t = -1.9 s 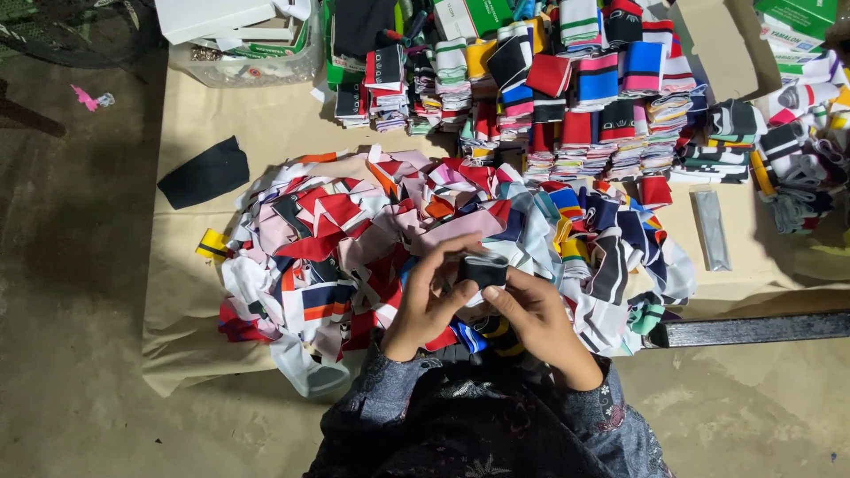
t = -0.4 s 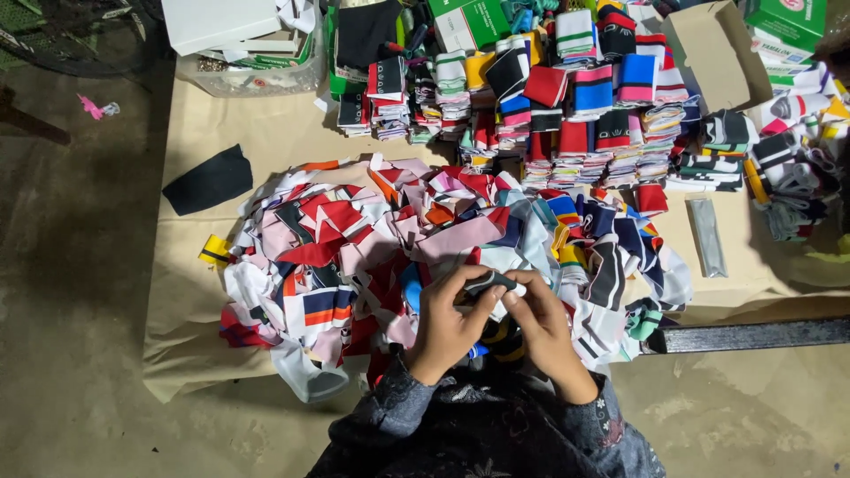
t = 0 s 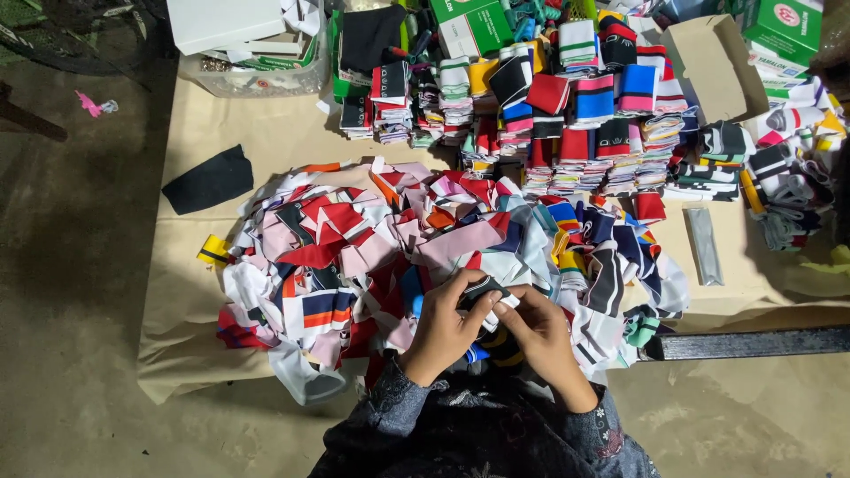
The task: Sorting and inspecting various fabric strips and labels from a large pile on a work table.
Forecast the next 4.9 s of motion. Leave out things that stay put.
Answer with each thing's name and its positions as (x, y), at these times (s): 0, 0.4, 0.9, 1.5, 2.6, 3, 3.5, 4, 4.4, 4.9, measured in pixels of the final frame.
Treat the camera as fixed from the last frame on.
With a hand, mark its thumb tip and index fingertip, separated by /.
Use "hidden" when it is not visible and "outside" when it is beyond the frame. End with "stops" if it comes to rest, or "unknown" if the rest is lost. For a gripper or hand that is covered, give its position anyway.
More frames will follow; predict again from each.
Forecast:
black and white fabric strip: (487, 296) (497, 293) (497, 295) (516, 306) (520, 290) (520, 295) (518, 291) (524, 291) (512, 303) (509, 295)
left hand: (497, 292)/(491, 287) (502, 295)/(496, 286) (502, 298)/(495, 295) (500, 313)/(497, 300) (525, 304)/(523, 292) (512, 303)/(518, 296) (452, 293)/(454, 285) (461, 292)/(459, 284) (513, 307)/(509, 294) (507, 301)/(507, 291)
right hand: (495, 306)/(491, 302) (512, 297)/(503, 297) (492, 327)/(506, 284) (534, 294)/(530, 300) (508, 321)/(530, 301) (521, 307)/(528, 304) (592, 294)/(592, 282) (593, 289)/(595, 282) (518, 307)/(523, 299) (510, 307)/(514, 300)

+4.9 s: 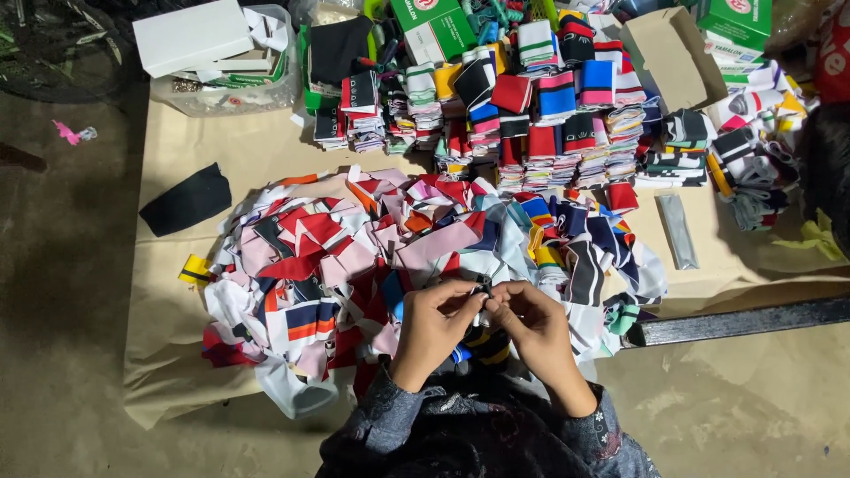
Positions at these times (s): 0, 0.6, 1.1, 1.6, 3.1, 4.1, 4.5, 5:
black and white fabric strip: (483, 291) (486, 288) (507, 315) (498, 314) (486, 306) stops
left hand: (481, 297)/(481, 287) (489, 305)/(498, 294) (491, 319)/(496, 302) (473, 321)/(478, 306) (487, 314)/(488, 293) (502, 324)/(500, 281) (500, 306)/(485, 296) (504, 307)/(480, 307)
right hand: (486, 302)/(489, 295) (499, 310)/(501, 279) (509, 322)/(507, 310) (520, 313)/(510, 305) (502, 324)/(497, 312) (499, 322)/(492, 309) (491, 318)/(492, 307) (493, 315)/(492, 297)

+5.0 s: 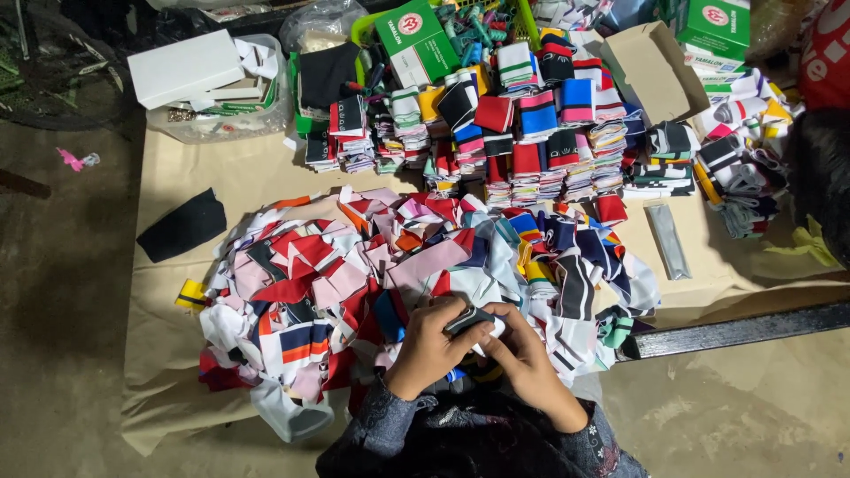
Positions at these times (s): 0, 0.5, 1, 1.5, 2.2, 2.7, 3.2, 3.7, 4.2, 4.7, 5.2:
black and white fabric strip: (474, 324) (473, 327) (475, 320) (483, 320) (461, 301) (433, 288) (441, 289) (467, 291) (474, 291) (472, 294) (456, 296)
left hand: (490, 327)/(468, 327) (476, 329)/(485, 309) (472, 318)/(470, 316) (480, 321)/(485, 333) (450, 319)/(460, 306) (434, 295)/(438, 287) (435, 298)/(429, 306) (461, 308)/(454, 291) (462, 309)/(455, 300) (465, 303)/(469, 291) (451, 298)/(461, 287)
right hand: (482, 335)/(481, 315) (475, 334)/(468, 325) (478, 327)/(474, 319) (489, 325)/(484, 321) (482, 296)/(474, 300) (453, 288)/(441, 283) (449, 293)/(442, 294) (475, 299)/(469, 287) (482, 292)/(476, 291) (475, 294)/(469, 285) (461, 301)/(454, 281)

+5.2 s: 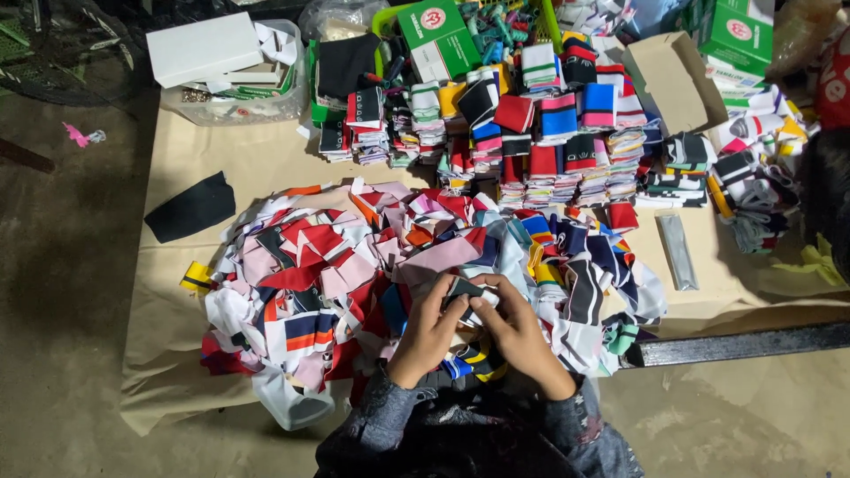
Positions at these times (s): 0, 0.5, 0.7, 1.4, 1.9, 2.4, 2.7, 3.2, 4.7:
black and white fabric strip: (467, 293) (454, 292) (443, 270) (316, 131) (330, 123) (334, 135) stops
left hand: (464, 295)/(474, 284) (449, 290)/(446, 271) (446, 287)/(443, 284) (311, 128)/(305, 128) (331, 128)/(324, 124) (323, 121)/(303, 119) (400, 189)/(403, 184) (453, 203)/(448, 202) (525, 370)/(515, 368)
right hand: (473, 298)/(467, 278) (460, 306)/(461, 314) (447, 280)/(439, 292) (457, 234)/(449, 237) (458, 235)/(449, 236) (456, 240)/(447, 237) (471, 277)/(465, 268) (594, 307)/(600, 303) (506, 280)/(492, 281)

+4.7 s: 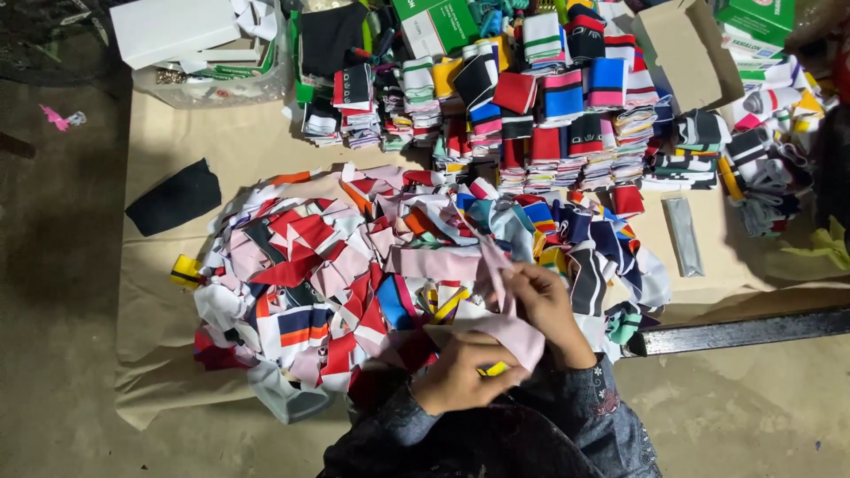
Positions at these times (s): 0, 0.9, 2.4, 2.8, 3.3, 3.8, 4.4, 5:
long red and pink fabric strip: (507, 316) (473, 292) (460, 286) (473, 263) (450, 269) (470, 280) (504, 268) (469, 297)
left hand: (527, 372)/(516, 369) (415, 239)/(439, 232) (419, 278)/(438, 273) (380, 279)/(383, 268) (380, 288)/(399, 290) (509, 374)/(486, 351) (510, 370)/(524, 335) (439, 251)/(475, 222)
right hand: (507, 274)/(491, 274) (506, 342)/(491, 333) (529, 322)/(516, 317) (594, 256)/(588, 261) (537, 282)/(555, 250) (492, 300)/(489, 329) (535, 251)/(526, 269) (480, 324)/(468, 318)

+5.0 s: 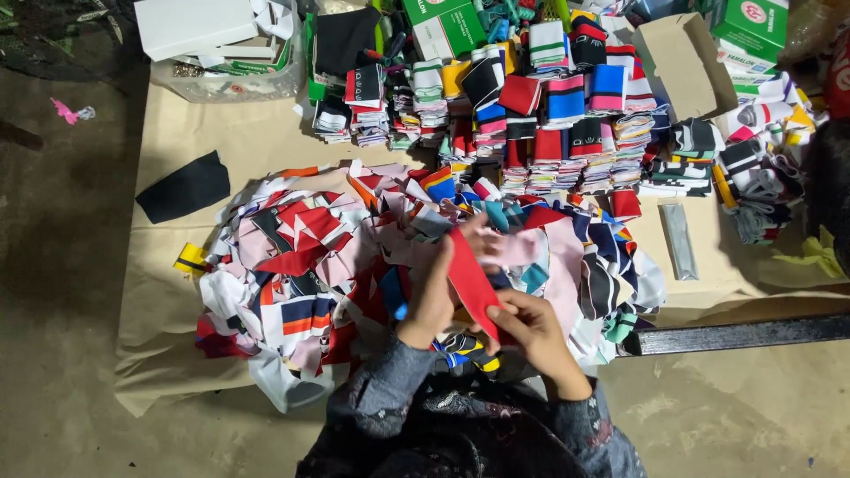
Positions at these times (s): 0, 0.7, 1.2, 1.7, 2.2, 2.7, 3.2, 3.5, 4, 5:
long red and pink fabric strip: (474, 284) (499, 248) (497, 257) (473, 243) (486, 280) (508, 328) (516, 334) (538, 332) (495, 308) (465, 301)
left hand: (448, 236)/(482, 213) (411, 208)/(409, 171) (506, 278)/(495, 308) (438, 243)/(434, 206) (437, 255)/(435, 255) (499, 318)/(509, 300) (455, 305)/(467, 280) (504, 352)/(499, 338) (459, 302)/(462, 306) (445, 334)/(457, 271)
right hand: (484, 312)/(471, 307) (624, 306)/(620, 295) (542, 301)/(568, 252) (518, 291)/(517, 297) (556, 305)/(552, 292) (510, 336)/(503, 316) (578, 396)/(560, 399) (542, 364)/(525, 327) (524, 366)/(508, 362) (497, 353)/(484, 349)

